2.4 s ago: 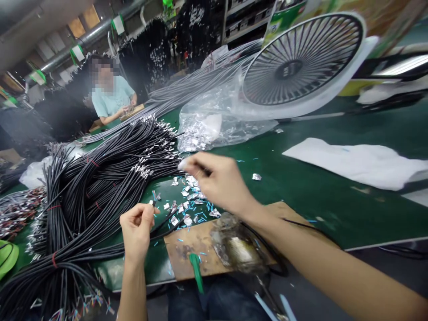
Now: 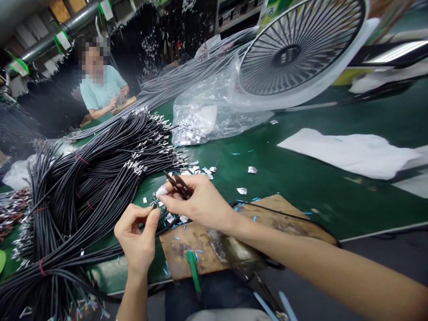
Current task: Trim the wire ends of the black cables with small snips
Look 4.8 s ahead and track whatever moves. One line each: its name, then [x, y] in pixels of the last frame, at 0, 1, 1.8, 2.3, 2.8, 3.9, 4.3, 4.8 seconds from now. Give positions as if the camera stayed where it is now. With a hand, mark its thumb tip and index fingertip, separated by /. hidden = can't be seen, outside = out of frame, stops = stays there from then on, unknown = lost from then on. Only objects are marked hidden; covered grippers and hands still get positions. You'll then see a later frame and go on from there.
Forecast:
small black snips: [179, 186] [173, 228] [174, 214] [185, 196] [173, 193] [180, 202] stops
black cable: [144, 218] [143, 220] [144, 218] [144, 220] [134, 219] [136, 219] stops
left hand: [156, 210]/[157, 215] [154, 207]/[155, 215] [154, 208]/[154, 213] [154, 212]/[155, 216] [144, 209]/[144, 213] [143, 210]/[142, 214] [143, 210]/[143, 213] [144, 207]/[144, 209]
right hand: [162, 197]/[160, 202] [167, 205]/[151, 206] [169, 199]/[153, 190] [159, 201]/[150, 195] [153, 198]/[147, 185] [156, 200]/[148, 206] [156, 199]/[147, 205] [156, 198]/[149, 202]

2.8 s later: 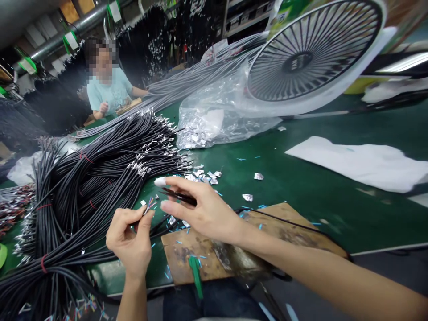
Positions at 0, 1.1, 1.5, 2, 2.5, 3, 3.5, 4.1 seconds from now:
small black snips: [179, 195] [186, 205] [186, 205] [186, 203] [187, 204] [189, 196] [188, 196] [181, 197]
black cable: [138, 220] [140, 220] [141, 221] [142, 220] [147, 218] [147, 217] [148, 219] [148, 221]
left hand: [149, 211]/[148, 214] [148, 211]/[147, 215] [147, 211]/[148, 214] [149, 209]/[148, 210] [146, 204]/[153, 229] [157, 209]/[157, 213] [158, 211]/[158, 218] [157, 212]/[159, 219]
right hand: [159, 199]/[152, 186] [161, 202]/[152, 207] [161, 201]/[151, 206] [162, 200]/[154, 204] [164, 200]/[157, 204] [167, 200]/[171, 211] [167, 201]/[168, 209] [161, 200]/[168, 206]

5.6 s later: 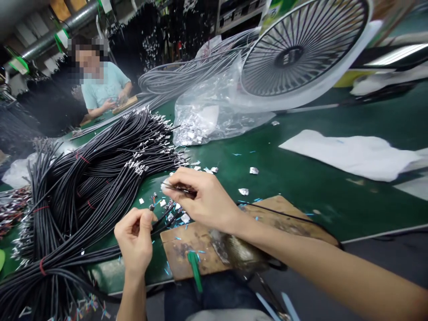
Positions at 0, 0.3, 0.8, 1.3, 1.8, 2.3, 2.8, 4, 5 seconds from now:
small black snips: [181, 189] [181, 199] [171, 209] [174, 203] [175, 198] [175, 199] [174, 200] hidden hidden
black cable: [146, 218] [145, 217] [145, 219] [148, 221] [152, 223] [146, 220] [149, 220] [153, 201] [153, 201]
left hand: [148, 211]/[155, 225] [148, 211]/[156, 224] [143, 210]/[151, 231] [148, 211]/[153, 234] [152, 213]/[157, 237] [149, 208]/[149, 235] [150, 209]/[154, 233] [132, 202]/[133, 201] [139, 203]/[135, 199]
right hand: [165, 188]/[166, 197] [162, 199]/[160, 205] [163, 209]/[158, 214] [158, 213]/[153, 212] [165, 212]/[176, 218] [158, 212]/[158, 212] [150, 207]/[158, 215] unknown

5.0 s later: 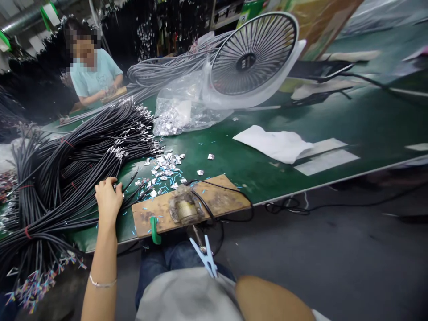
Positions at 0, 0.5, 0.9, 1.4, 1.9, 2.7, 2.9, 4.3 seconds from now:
black cable: hidden hidden [122, 176] [123, 175] [121, 184] [119, 184] [118, 187] [126, 189]
left hand: [118, 183]/[116, 181] [119, 183]/[118, 182] [119, 181]/[121, 182] [128, 174]/[127, 165] [126, 180]/[129, 178] [124, 181]/[128, 180] [121, 183]/[127, 182] [129, 184]/[135, 183]

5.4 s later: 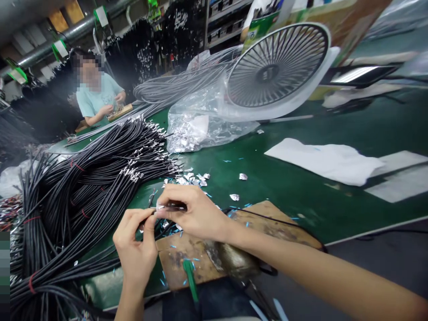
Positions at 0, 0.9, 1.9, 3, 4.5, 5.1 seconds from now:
small black snips: [173, 207] [173, 236] [186, 206] [184, 199] [185, 210] [185, 207]
black cable: [145, 221] [150, 222] [151, 221] [156, 223] [146, 226] [146, 228]
left hand: [150, 218]/[156, 213] [163, 211]/[164, 234] [158, 215]/[162, 220] [154, 219]/[160, 226] [154, 220]/[152, 233] [150, 221]/[152, 228]
right hand: [153, 209]/[163, 214] [173, 206]/[178, 218] [169, 205]/[167, 213] [169, 207]/[180, 216] [165, 207]/[154, 214] [167, 206]/[157, 212]

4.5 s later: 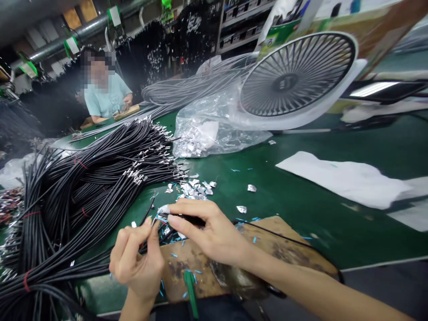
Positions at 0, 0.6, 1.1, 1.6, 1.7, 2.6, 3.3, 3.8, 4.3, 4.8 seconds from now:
small black snips: [191, 219] [191, 217] [196, 217] [200, 254] [199, 227] [194, 221] [195, 219] [195, 220] [191, 203] [189, 215]
black cable: [148, 232] [147, 234] [157, 236] [152, 234] [150, 234] [150, 235] [149, 232] [149, 237] [157, 231] [155, 234]
left hand: [156, 226]/[153, 239] [152, 227]/[154, 234] [158, 227]/[162, 233] [157, 224]/[161, 229] [154, 225]/[158, 227] [154, 227]/[154, 226] [154, 230]/[156, 224] [151, 223]/[160, 239] [161, 226]/[167, 230] [160, 222]/[165, 239]
right hand: [170, 214]/[157, 220] [172, 213]/[161, 218] [176, 213]/[184, 234] [179, 233]/[173, 242] [177, 223]/[164, 215] [172, 217]/[163, 222] [172, 211]/[168, 225] [173, 211]/[172, 230] [168, 219]/[179, 223] [176, 213]/[182, 223]

